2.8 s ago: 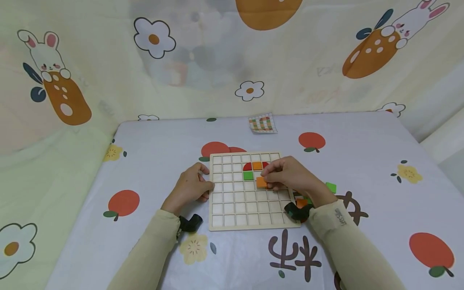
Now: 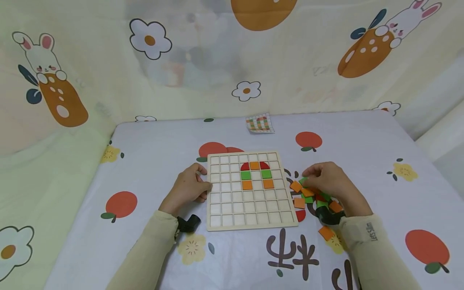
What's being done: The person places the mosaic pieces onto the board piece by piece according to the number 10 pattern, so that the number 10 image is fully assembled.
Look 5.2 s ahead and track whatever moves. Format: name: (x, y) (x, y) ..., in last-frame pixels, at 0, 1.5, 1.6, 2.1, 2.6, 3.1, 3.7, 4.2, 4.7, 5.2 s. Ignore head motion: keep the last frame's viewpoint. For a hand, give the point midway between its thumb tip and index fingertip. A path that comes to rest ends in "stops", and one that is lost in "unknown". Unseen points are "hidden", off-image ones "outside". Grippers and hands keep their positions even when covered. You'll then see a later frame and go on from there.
green square tile: (303, 181) (281, 185) (280, 186) (275, 189) (271, 192) stops
right hand: (307, 179) (289, 180) (288, 181) (283, 184) (280, 187) (279, 188) (299, 175) (332, 181) (331, 187) (329, 184)

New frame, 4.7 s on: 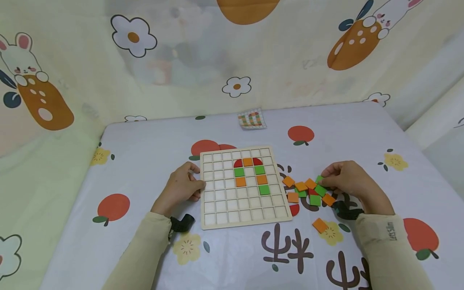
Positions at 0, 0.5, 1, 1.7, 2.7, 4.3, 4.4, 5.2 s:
green square tile: (320, 180) (320, 181) (308, 175) (272, 183) (245, 190) stops
right hand: (324, 180) (322, 178) (313, 170) (279, 177) (254, 184) (251, 191) stops

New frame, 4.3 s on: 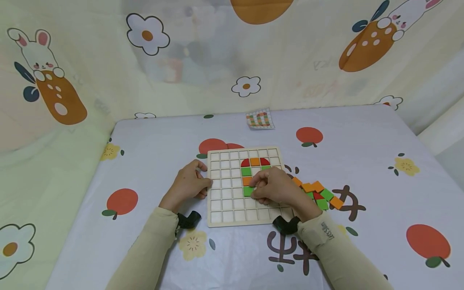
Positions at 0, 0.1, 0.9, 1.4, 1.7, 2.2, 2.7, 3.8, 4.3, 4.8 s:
orange square tile: (307, 188) (307, 188) (307, 188) (307, 188) (307, 188) (308, 193) (304, 190) (279, 193) (266, 197) (263, 200)
right hand: (257, 191) (258, 191) (257, 191) (305, 178) (310, 186) (310, 193) (310, 188) (288, 190) (277, 193) (273, 195)

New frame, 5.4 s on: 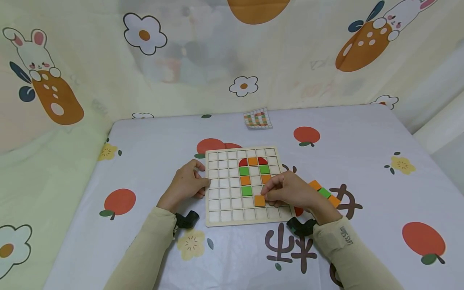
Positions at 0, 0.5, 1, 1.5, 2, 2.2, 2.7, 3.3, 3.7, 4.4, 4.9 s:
red quarter-circle tile: (299, 211) (299, 211) (299, 211) (299, 211) (299, 213) (299, 213) (299, 213) (299, 210) (298, 207) (278, 199) (273, 199)
right hand: (270, 195) (269, 194) (279, 191) (307, 207) (305, 211) (308, 213) (308, 213) (306, 208) (306, 203) (288, 194) (282, 193)

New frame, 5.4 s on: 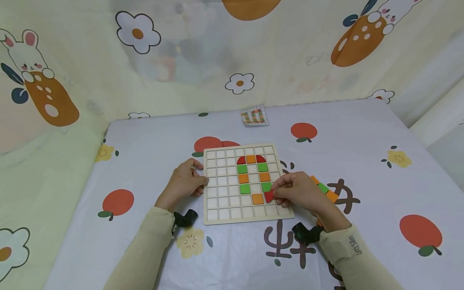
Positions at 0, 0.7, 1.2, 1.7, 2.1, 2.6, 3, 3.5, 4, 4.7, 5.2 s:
red quarter-circle tile: hidden hidden hidden (314, 194) (314, 196) (305, 201) (301, 201) (299, 202) (283, 196) (265, 197) (255, 197)
right hand: (279, 190) (277, 191) (303, 180) (319, 195) (317, 198) (313, 201) (307, 202) (306, 200) (291, 193) (273, 193) (264, 193)

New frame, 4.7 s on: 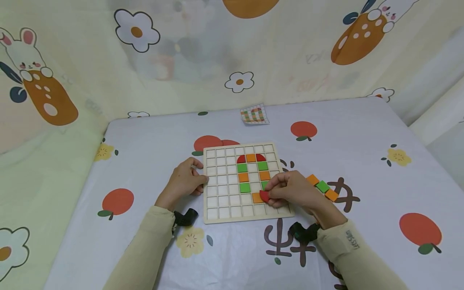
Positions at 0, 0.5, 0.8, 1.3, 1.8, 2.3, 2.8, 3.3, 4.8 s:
red quarter-circle tile: (265, 196) (255, 196) (250, 196) (247, 197) stops
orange square tile: (291, 176) (291, 176) (291, 176) (291, 176) (291, 176) (290, 176) (290, 176) (290, 175) (243, 166)
right hand: (273, 191) (264, 192) (260, 192) (257, 193) (255, 193) (281, 172) (297, 177) (296, 174) (253, 162)

